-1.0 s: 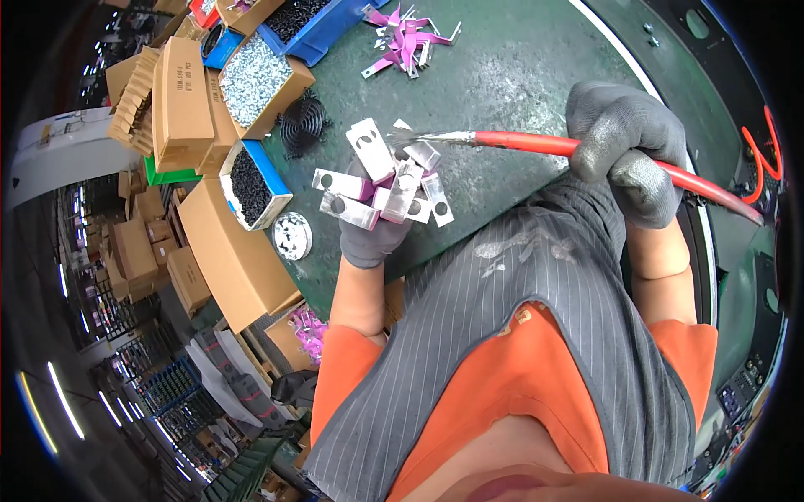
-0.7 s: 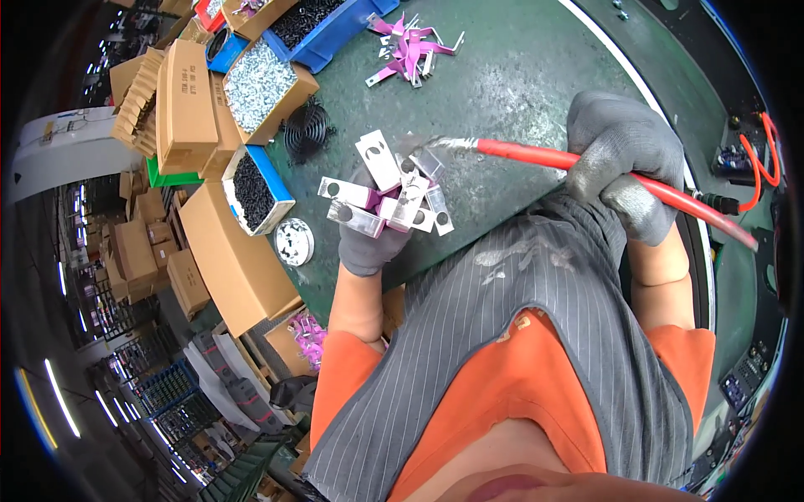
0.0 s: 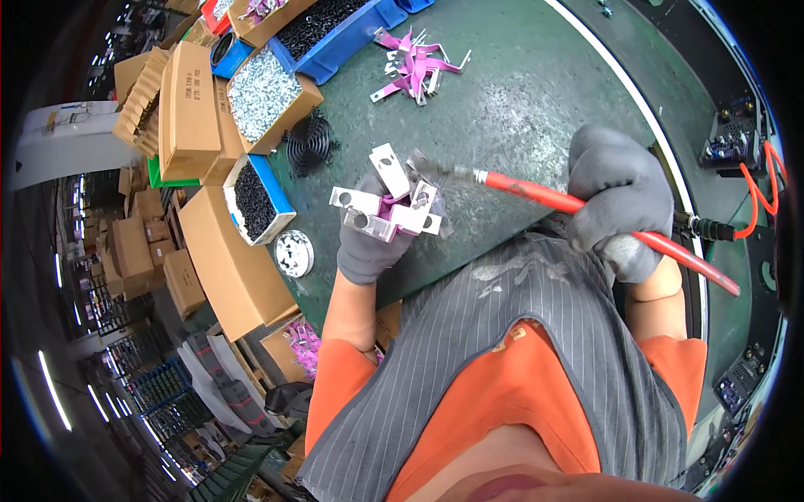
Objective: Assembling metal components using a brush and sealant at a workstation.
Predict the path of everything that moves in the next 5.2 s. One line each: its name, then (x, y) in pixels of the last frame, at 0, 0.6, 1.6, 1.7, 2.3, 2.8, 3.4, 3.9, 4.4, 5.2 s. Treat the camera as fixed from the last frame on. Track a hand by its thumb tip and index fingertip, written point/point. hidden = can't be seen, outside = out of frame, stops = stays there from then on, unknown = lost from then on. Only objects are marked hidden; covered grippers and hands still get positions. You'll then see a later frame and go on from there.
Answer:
red-handled brush: (580, 207) (562, 148) (562, 108) (563, 111) (565, 101) (570, 68) outside (241, 4) outside (409, 63)
bunch of pink metal brackets: (392, 202) (385, 170) outside outside hidden hidden hidden hidden hidden hidden
loose pile of pink metal brackets: (417, 65) (417, 65) (417, 65) (417, 65) (420, 66) (445, 105) stops
single pink metal bracket: hidden hidden hidden hidden hidden hidden hidden (397, 207) (367, 198) (320, 167)
left hand: (425, 205)/(417, 179) (414, 174)/(406, 147) outside outside (425, 60)/(403, 32) (414, 138)/(403, 100) (429, 165)/(421, 152) (401, 219)/(396, 196) (366, 211)/(365, 191) (329, 192)/(329, 177)
right hand: (604, 264)/(590, 237) (591, 187)/(580, 176) (574, 113)/(562, 117) (573, 114)/(562, 118) (571, 102)/(555, 103) (586, 64)/(563, 51) (221, 14)/(223, 22) (230, 25)/(243, 24) (224, 2)/(236, 2) (473, 5)/(418, 33)

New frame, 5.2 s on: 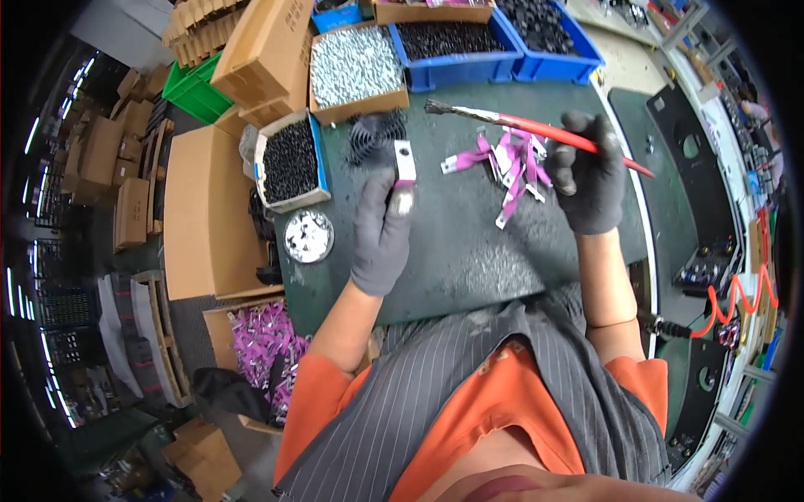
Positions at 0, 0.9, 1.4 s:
red-handled brush: (548, 132) (610, 239) (620, 224)
single pink metal bracket: (404, 167) (485, 204) (461, 154)
left hand: (405, 194)/(405, 180) (491, 231)/(486, 217) (466, 161)/(459, 144)
right hand: (615, 125)/(572, 119) (664, 257)/(625, 248) (653, 225)/(629, 219)

